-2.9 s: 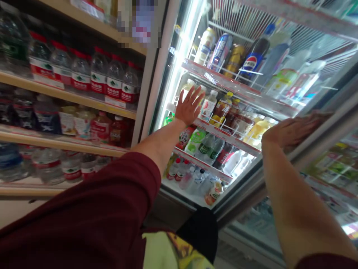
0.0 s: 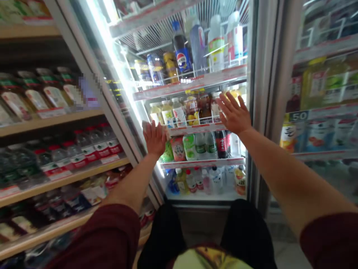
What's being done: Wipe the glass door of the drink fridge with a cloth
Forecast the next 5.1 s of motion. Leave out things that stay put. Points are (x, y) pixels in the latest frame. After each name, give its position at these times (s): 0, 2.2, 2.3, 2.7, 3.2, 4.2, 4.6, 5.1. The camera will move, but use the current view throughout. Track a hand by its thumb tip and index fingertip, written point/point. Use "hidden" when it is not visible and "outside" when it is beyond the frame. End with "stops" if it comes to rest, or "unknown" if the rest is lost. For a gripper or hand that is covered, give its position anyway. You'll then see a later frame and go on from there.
beige and brown cleaning cloth: (155, 132) hidden (136, 72) (174, 110) (156, 153) (176, 154) (142, 87) (188, 151)

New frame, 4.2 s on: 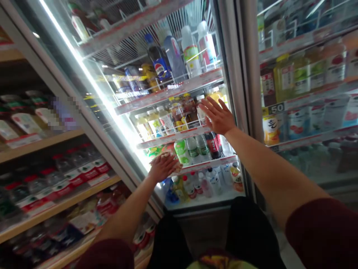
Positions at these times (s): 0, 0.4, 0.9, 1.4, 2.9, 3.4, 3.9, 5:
beige and brown cleaning cloth: (169, 162) (123, 101) (181, 158) (125, 104) (166, 92) (149, 90) (119, 118) (140, 123)
left hand: (172, 166)/(177, 161) (133, 96)/(116, 90) (185, 165)/(193, 161) (136, 99)/(121, 92) (176, 94)/(169, 78) (163, 97)/(156, 81) (129, 115)/(115, 107) (152, 124)/(141, 114)

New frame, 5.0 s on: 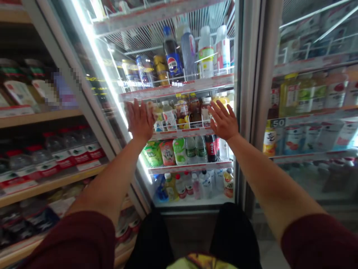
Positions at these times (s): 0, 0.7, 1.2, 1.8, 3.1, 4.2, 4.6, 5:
beige and brown cleaning cloth: (143, 114) (179, 112) (192, 111) (185, 141) (201, 103) (180, 126) (179, 125) (177, 121)
left hand: (155, 118)/(146, 106) (178, 117)/(173, 102) (176, 109)/(174, 91) (151, 123)/(143, 112) stops
right hand: (212, 119)/(205, 104) (211, 119)/(205, 108) (190, 125)/(182, 113) (189, 130)/(183, 133) (205, 111)/(197, 100) (185, 131)/(174, 125) (179, 131)/(174, 125) (178, 130)/(171, 123)

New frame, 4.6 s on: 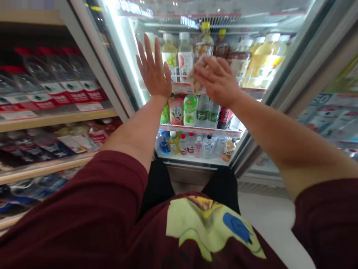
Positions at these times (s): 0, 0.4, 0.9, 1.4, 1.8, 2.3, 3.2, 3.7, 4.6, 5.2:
beige and brown cleaning cloth: (201, 73) (200, 67) (198, 82) (200, 80) (196, 91) (190, 91) (204, 91) (193, 75) (173, 94) (172, 104)
left hand: (164, 62)/(151, 40) (163, 63)/(151, 40) (164, 62)/(151, 40) (166, 60)/(152, 42) (166, 62)/(155, 42) (165, 62)/(152, 43) (218, 96)/(229, 84) (197, 83)/(209, 76) (186, 106)/(188, 92) (185, 116)/(187, 101)
right hand: (200, 82)/(192, 72) (200, 79)/(191, 68) (201, 89)/(191, 85) (205, 90)/(194, 83) (204, 97)/(190, 91) (198, 99)/(183, 92) (239, 89)/(228, 76) (244, 87)/(240, 68) stops

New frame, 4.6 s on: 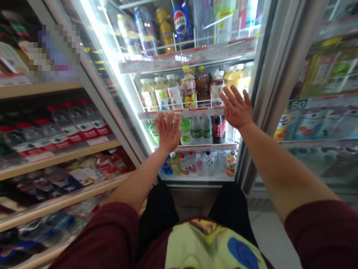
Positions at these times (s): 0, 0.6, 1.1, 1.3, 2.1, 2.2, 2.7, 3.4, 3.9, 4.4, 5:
beige and brown cleaning cloth: (167, 121) (167, 129) (165, 127) (165, 119) (157, 111) (160, 122) (147, 118) (144, 122) (136, 116) (130, 115) (121, 110)
left hand: (179, 129)/(179, 117) (180, 138)/(179, 124) (180, 134)/(176, 121) (180, 127)/(177, 114) (173, 120)/(167, 105) (175, 128)/(171, 114) (164, 123)/(153, 109) (161, 126)/(151, 113) (151, 118)/(137, 107) (144, 117)/(128, 107) (131, 108)/(115, 102)

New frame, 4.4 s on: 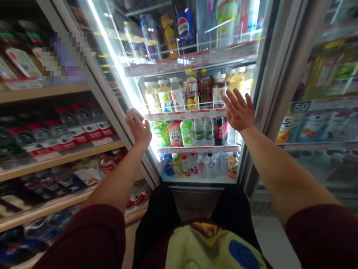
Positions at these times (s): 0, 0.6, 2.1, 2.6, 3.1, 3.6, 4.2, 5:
beige and brown cleaning cloth: (134, 117) (126, 111) (159, 105) (156, 96) (158, 98) (156, 103) (174, 120) (195, 115)
left hand: (148, 118)/(132, 109) (135, 109)/(121, 103) (174, 114)/(172, 98) (172, 105)/(168, 88) (173, 109)/(170, 94) (172, 112)/(168, 96) (186, 129)/(186, 117) (188, 138)/(187, 119)
right hand: (227, 110)/(220, 96) (227, 110)/(221, 96) (227, 109)/(221, 97) (227, 109)/(220, 96) (227, 109)/(221, 96) (228, 109)/(222, 97) (229, 112)/(223, 98) (203, 116)/(195, 102)

